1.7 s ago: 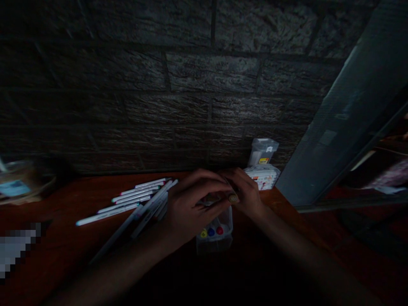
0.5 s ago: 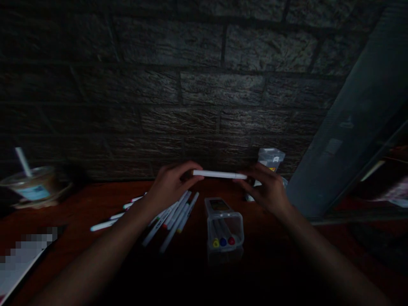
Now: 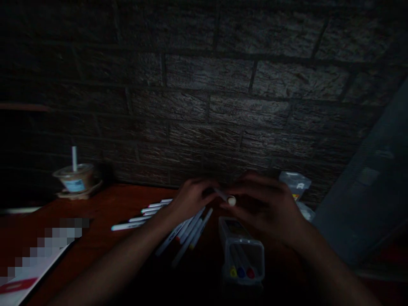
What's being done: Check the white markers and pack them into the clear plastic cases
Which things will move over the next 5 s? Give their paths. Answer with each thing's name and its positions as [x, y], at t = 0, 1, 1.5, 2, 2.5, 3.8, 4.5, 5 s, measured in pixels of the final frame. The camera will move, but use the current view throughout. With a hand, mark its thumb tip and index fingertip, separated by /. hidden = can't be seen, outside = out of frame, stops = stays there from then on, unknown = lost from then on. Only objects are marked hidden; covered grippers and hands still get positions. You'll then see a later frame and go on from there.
white marker with brown ends: [224, 196] [223, 211] [224, 214] [228, 208] [244, 178] [229, 192] [246, 191] [244, 199]
left hand: [215, 192]/[220, 189] [223, 202]/[228, 203] [223, 201]/[229, 199] [216, 192]/[222, 187] [219, 187]/[222, 180] [218, 188]/[222, 188] [215, 187]/[220, 174] [225, 185]/[222, 178]
right hand: [226, 202]/[225, 195] [228, 216]/[223, 210] [229, 218]/[223, 213] [238, 221]/[231, 219] [255, 179]/[259, 178] [238, 203]/[233, 202] [237, 194]/[233, 188] [236, 203]/[229, 193]

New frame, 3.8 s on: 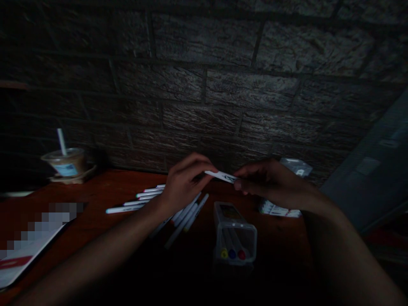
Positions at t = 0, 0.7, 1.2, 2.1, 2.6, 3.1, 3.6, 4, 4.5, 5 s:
white marker with brown ends: [224, 178] [242, 176] [240, 184] [232, 186] [242, 171] [269, 193] [260, 208] [306, 225] [303, 298] [252, 259]
left hand: [213, 173]/[217, 173] [209, 172]/[216, 158] [220, 170]/[218, 163] [224, 172]/[223, 161] [243, 199]/[243, 193] [240, 208]/[251, 205] [245, 211]/[251, 204] [252, 228]/[253, 204] [240, 211]/[241, 216] [245, 219]/[245, 222]
right hand: [233, 188]/[229, 187] [233, 179]/[229, 173] [231, 188]/[224, 178] [228, 190]/[219, 183] [245, 160]/[241, 148] [290, 197]/[302, 168] [284, 222]/[281, 209] [307, 244]/[308, 236] outside [262, 285]/[252, 265]

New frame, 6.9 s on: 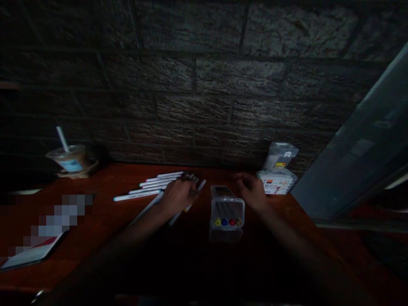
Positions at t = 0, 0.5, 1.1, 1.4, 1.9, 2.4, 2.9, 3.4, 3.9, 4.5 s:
white marker with yellow ends: [196, 194] [201, 195] [205, 180] [211, 182] [212, 182] [216, 183] [215, 182] [216, 181] [215, 180] [195, 189]
left hand: [197, 193]/[194, 195] [199, 200]/[193, 203] [203, 186]/[204, 180] [206, 189]/[207, 182] [201, 182]/[203, 179] [205, 185]/[203, 180] [201, 180]/[204, 179] [203, 184]/[204, 178] [201, 181]/[204, 178] [192, 192]/[196, 190]
right hand: [236, 179]/[231, 180] [231, 184]/[226, 183] [247, 170]/[239, 167] [238, 178]/[235, 170] [233, 179]/[233, 176] [228, 183]/[228, 180] [233, 178]/[231, 176] [229, 182]/[229, 177] [230, 180]/[228, 174] [235, 176]/[236, 169]

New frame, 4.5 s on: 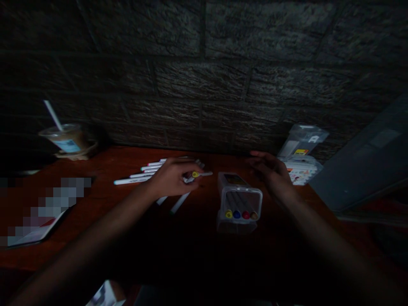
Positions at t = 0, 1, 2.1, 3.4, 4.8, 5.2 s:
white marker with yellow ends: [203, 174] [203, 190] stops
white marker with green ends: [182, 199] [187, 194] [232, 163] stops
left hand: [198, 178]/[203, 175] [193, 188]/[200, 178] [212, 168]/[216, 162] [208, 159]/[212, 156] [214, 170]/[212, 165] [210, 163]/[212, 160]
right hand: [250, 160]/[251, 153] [249, 162]/[249, 155] [252, 165]/[252, 160] [254, 159]/[248, 157] [244, 170]/[247, 165] [250, 162]/[248, 160]

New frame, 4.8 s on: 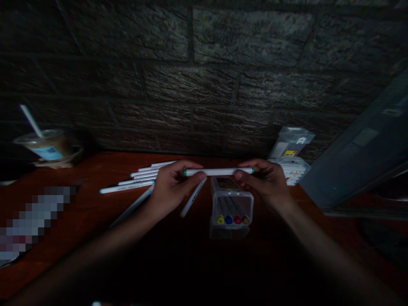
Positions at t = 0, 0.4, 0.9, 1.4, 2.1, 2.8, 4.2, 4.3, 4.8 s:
white marker with green ends: [219, 172] [219, 169] [218, 169] [218, 170] [219, 172] [219, 170] [218, 165] stops
left hand: [205, 175]/[203, 170] [200, 168]/[202, 165] [199, 164]/[202, 166] [202, 168]/[202, 168] [205, 173]/[205, 171] [204, 175]/[205, 167] [196, 161]/[198, 163] [194, 160]/[197, 161] [195, 165]/[197, 160]
right hand: [234, 174]/[237, 168] [240, 165]/[238, 164] [241, 165]/[238, 162] [240, 164]/[237, 166] [234, 172]/[234, 167] [233, 175]/[235, 166] [243, 162]/[238, 161] [244, 160]/[239, 160] [240, 165]/[239, 159]

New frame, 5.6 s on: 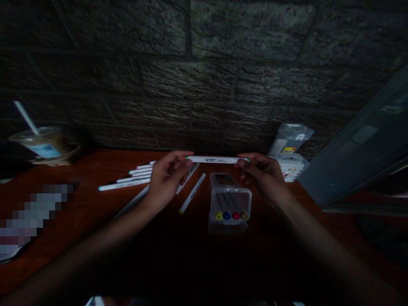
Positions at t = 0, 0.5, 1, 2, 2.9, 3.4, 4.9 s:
white marker with green ends: [217, 160] [217, 160] [216, 163] [216, 167] [223, 165] [253, 168] [219, 143]
left hand: [192, 161]/[195, 156] [195, 163]/[195, 158] [200, 169]/[197, 161] [204, 175]/[205, 165] [216, 166]/[208, 167] [265, 174]/[263, 161] [217, 142]/[218, 141]
right hand: [238, 161]/[237, 158] [233, 168]/[235, 157] [232, 168]/[233, 161] [231, 170]/[229, 160] [238, 172]/[231, 165] [241, 170]/[241, 162] [214, 152]/[214, 137]

